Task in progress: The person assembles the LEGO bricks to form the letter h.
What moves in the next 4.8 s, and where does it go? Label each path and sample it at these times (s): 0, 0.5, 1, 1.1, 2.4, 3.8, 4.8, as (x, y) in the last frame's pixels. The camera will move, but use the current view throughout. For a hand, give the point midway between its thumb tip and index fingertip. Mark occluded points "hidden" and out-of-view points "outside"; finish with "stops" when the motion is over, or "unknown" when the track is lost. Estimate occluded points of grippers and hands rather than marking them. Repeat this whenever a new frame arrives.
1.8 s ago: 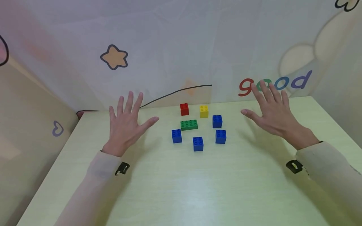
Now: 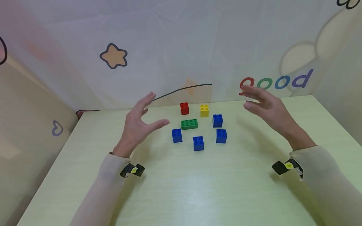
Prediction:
blue 2x2 LEGO brick: (199, 143) (199, 143) (199, 143) (199, 143) (199, 143) (198, 143) (191, 130)
left hand: (165, 107) (165, 110) (166, 113) (168, 115) (176, 127) (177, 132) (176, 132)
right hand: (241, 97) (222, 104) (207, 111) (205, 114) (200, 134) (199, 139) (193, 127)

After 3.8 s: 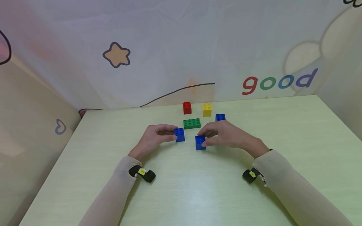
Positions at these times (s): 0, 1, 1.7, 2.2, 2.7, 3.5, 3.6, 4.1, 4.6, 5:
blue 2x2 LEGO brick: (200, 143) (193, 130) (184, 124) (180, 125) (180, 128) stops
right hand: (201, 138) (195, 126) (187, 121) (182, 121) (182, 123) stops

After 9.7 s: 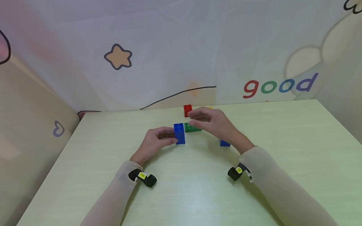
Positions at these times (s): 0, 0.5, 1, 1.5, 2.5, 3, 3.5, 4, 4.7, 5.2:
left hand: (179, 134) (179, 135) (179, 135) (179, 135) (178, 135) (178, 135) (179, 135) (175, 123) (190, 107) (210, 102)
right hand: (191, 119) (201, 116) (210, 115) (219, 117) (229, 130) (228, 134) stops

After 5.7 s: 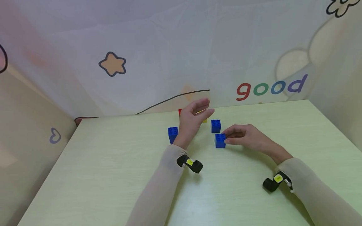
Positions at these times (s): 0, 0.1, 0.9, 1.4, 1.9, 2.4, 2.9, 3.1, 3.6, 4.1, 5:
blue 2x2 LEGO brick: (215, 126) (215, 126) (215, 126) (215, 126) (215, 126) (216, 126) (216, 124) (217, 123) (219, 121) (218, 126) (220, 132)
left hand: (210, 105) (210, 106) (210, 114) (212, 118) (214, 121) (214, 122) (214, 120) (214, 119) (215, 117) (215, 121) (217, 127)

